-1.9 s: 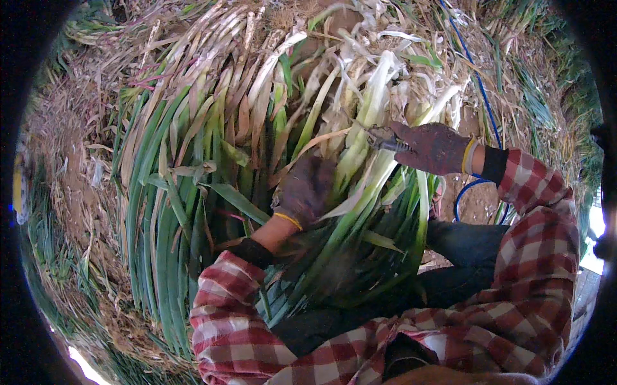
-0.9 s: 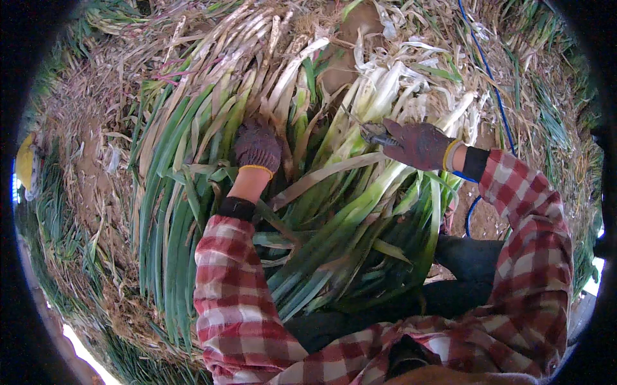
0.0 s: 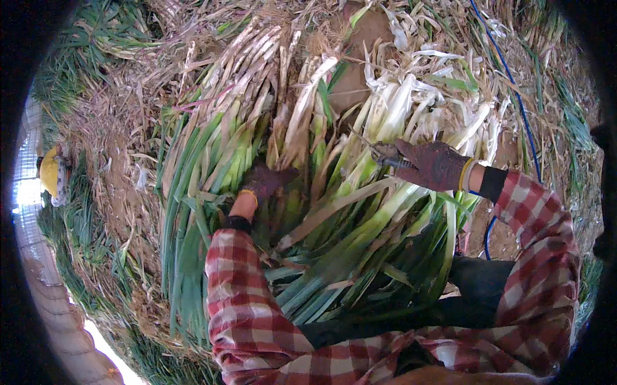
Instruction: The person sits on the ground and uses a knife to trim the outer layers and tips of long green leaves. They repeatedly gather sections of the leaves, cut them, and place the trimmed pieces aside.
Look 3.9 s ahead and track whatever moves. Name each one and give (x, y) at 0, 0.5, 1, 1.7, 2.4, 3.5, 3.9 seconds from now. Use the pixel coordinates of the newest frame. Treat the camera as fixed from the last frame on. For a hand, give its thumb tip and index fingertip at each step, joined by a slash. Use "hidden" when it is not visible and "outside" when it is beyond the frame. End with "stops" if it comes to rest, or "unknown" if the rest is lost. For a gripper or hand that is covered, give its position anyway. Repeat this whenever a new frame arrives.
metal air blow gun: (388, 155) (400, 138) (385, 201) (369, 65) (368, 209) (366, 108) (367, 201)
blue air hose: (524, 117) (537, 134) (538, 153) (535, 134) (526, 150) (519, 121) (524, 146)
bunch of green onions: (291, 144) (318, 115) (327, 152) (335, 145) (317, 151) (325, 150) (318, 159)
left hand: (294, 178)/(275, 170) (306, 125)/(311, 120) (324, 180)/(315, 172) (327, 181)/(320, 171) (308, 164)/(309, 158) (328, 168)/(327, 164) (333, 179)/(313, 167)
right hand: (405, 175)/(403, 142) (415, 161)/(412, 128) (411, 213)/(400, 175) (371, 79)/(382, 67) (398, 223)/(386, 182) (380, 126)/(378, 94) (392, 218)/(383, 181)

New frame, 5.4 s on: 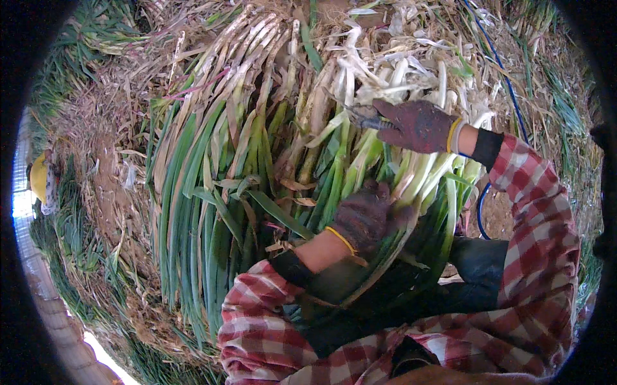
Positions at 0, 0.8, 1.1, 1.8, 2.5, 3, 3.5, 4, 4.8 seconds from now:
metal air blow gun: (366, 117) (377, 118) (368, 175) (372, 145) (349, 58) (356, 173) (348, 132) (340, 77) (373, 97)
blue air hose: (516, 108) (521, 120) (521, 126) (527, 129) (518, 113) (518, 120) (515, 117) (512, 101) (515, 105)
bunch of green onions: (313, 125) (302, 122) (310, 132) (316, 130) (315, 129) (312, 127) (300, 130) (309, 127) (369, 147)
left hand: (396, 209)/(374, 190) (302, 161)/(315, 152) (306, 188)/(292, 159) (310, 186)/(315, 176) (298, 190)/(314, 180) (291, 179)/(299, 173) (273, 178)/(280, 168) (301, 175)/(296, 171) (377, 209)/(360, 185)
right hand: (381, 136)/(381, 108) (397, 140)/(392, 105) (397, 195)/(384, 155) (389, 165)/(384, 132) (357, 74)/(367, 61) (384, 196)/(370, 158) (366, 151)/(365, 124) (349, 92)/(357, 79) (388, 118)/(393, 99)

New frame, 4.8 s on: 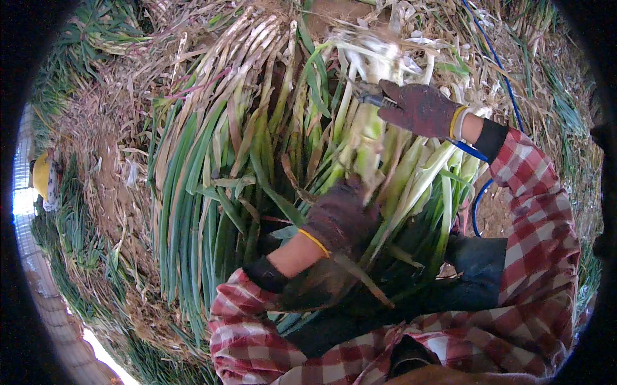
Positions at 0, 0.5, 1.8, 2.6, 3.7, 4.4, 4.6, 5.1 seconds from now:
metal air blow gun: (370, 94) (370, 119) (337, 57) (351, 92) (335, 127) (316, 73) (322, 90) (326, 131)
blue air hose: (514, 102) (514, 105) (508, 91) (508, 89) (513, 96) (498, 85) (502, 88) (500, 92)
bunch of green onions: (366, 144) (339, 149) stops
bunch of green onions: (314, 130) (310, 117) (312, 98) (324, 104) (307, 108) stops
bunch of green onions: (278, 116) (278, 116) (278, 116) (278, 116) (301, 124) (289, 125) (289, 123) (284, 122)
left hand: (374, 206)/(357, 183) (319, 149)/(304, 138) (309, 134)/(305, 131) (337, 152)/(330, 142) (305, 169)/(291, 152) (296, 172)/(284, 157) (293, 161)/(281, 146) (283, 148)/(269, 141)
right hand: (385, 116)/(391, 97) (384, 137)/(386, 110) (347, 76)/(352, 67) (363, 107)/(370, 91) (349, 144)/(354, 129) (325, 90)/(330, 73) (337, 101)/(337, 80) (345, 147)/(340, 121)

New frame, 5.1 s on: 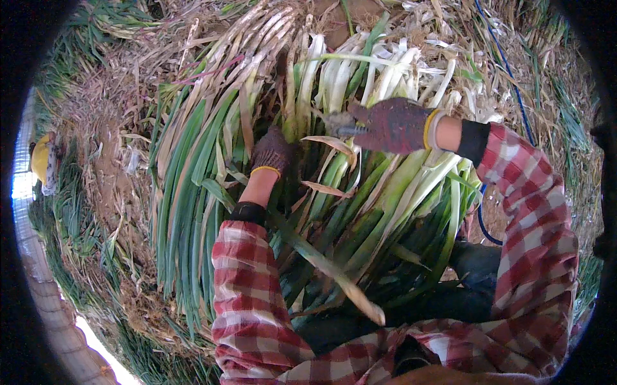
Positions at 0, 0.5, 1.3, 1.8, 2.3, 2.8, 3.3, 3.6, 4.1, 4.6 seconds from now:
metal air blow gun: (342, 125) (320, 99) (319, 74) (319, 60) (345, 105) (339, 140) (329, 73) (317, 49) (327, 76) (347, 108)
blue air hose: (520, 102) (516, 96) (514, 84) (512, 86) (516, 85) (522, 98) (522, 97) (518, 93) (519, 91) (523, 96)
bunch of green onions: (297, 114) (292, 113) (295, 113) (293, 114) (342, 147) (326, 153) stops
bunch of green onions: hidden hidden hidden hidden (301, 101) (300, 100) (298, 110) (297, 116) (309, 119) (307, 113)
left hand: (293, 141)/(279, 133) (289, 144)/(274, 135) (290, 149)/(292, 144) (290, 151)/(292, 143) (329, 152)/(321, 135) (294, 134)/(279, 124) (296, 145)/(282, 140) (297, 146)/(287, 148) (302, 165)/(296, 157) (261, 131)/(227, 110)
right hand: (361, 144)/(357, 116) (333, 113)/(341, 101) (330, 88)/(334, 71) (325, 78)/(329, 59) (362, 120)/(358, 91) (360, 152)/(354, 124) (341, 87)/(346, 74) (328, 63)/(334, 56) (339, 93)/(342, 76) (364, 124)/(363, 96)

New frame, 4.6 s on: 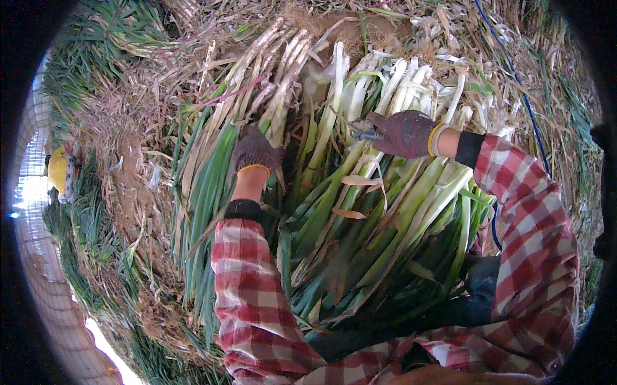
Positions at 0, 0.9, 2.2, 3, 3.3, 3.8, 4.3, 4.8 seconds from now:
metal air blow gun: (362, 130) (340, 98) (339, 91) (331, 186) (327, 133) (334, 85) (329, 75) (350, 134)
blue air hose: (529, 108) (537, 119) (527, 110) (533, 121) (528, 115) (526, 109) (526, 109) (519, 104)
bunch of green onions: (275, 116) (291, 135) (296, 143) (291, 150) (290, 151) (294, 140) (296, 138) (345, 164)
left hand: (282, 152)/(249, 132) (298, 169)/(278, 158) (304, 184)/(289, 171) (279, 174)/(264, 159) (277, 176)/(268, 162) (279, 177)/(271, 162) (278, 178)/(272, 164) (353, 208)/(335, 193)
right hand: (379, 146)/(377, 118) (349, 113)/(363, 109) (349, 105)/(354, 90) (357, 198)/(348, 166) (340, 151)/(344, 133) (337, 100)/(350, 91) (333, 92)/(341, 77) (373, 151)/(365, 118)

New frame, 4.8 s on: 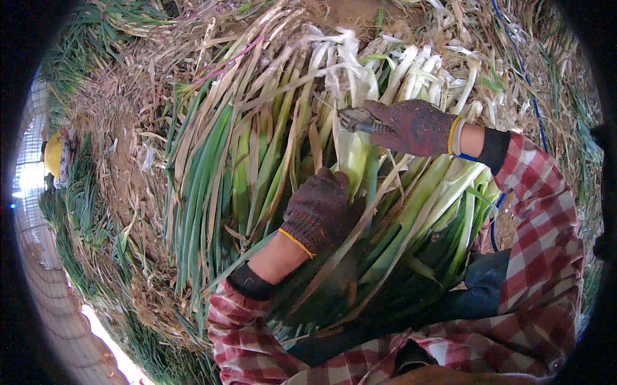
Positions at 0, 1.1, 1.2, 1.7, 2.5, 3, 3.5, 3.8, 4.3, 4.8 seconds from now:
metal air blow gun: (356, 120) (339, 98) (347, 82) (344, 66) (327, 164) (327, 107) (326, 107) (324, 68) (329, 68) (364, 104)
blue air hose: (536, 108) (538, 112) (543, 114) (537, 111) (544, 117) (543, 116) (538, 106) (535, 106) (536, 107) (546, 98)
bunch of green onions: (353, 154) (328, 153) (328, 153) (328, 153) (328, 153) (328, 153) (328, 153) (328, 153) (328, 153) hidden
bunch of green onions: (281, 130) (286, 132) (296, 127) (311, 136) (282, 133) (283, 132) (281, 134) (279, 136) (296, 139) (323, 122)
left hand: (355, 199)/(337, 182) (291, 163)/(275, 162) (297, 161)/(283, 161) (307, 174)/(294, 166) (284, 163)/(269, 159) (280, 166)/(278, 167) (274, 168)/(276, 165) (273, 175)/(274, 170) (295, 178)/(291, 172) (283, 128)/(258, 112)
right hand: (380, 139)/(372, 103) (352, 116)/(357, 100) (354, 98)/(365, 87) (348, 82)/(364, 78) (349, 182)/(343, 148) (341, 125)/(341, 100) (343, 120)/(343, 92) (334, 81)/(339, 62) (344, 80)/(347, 62) (377, 122)/(377, 95)

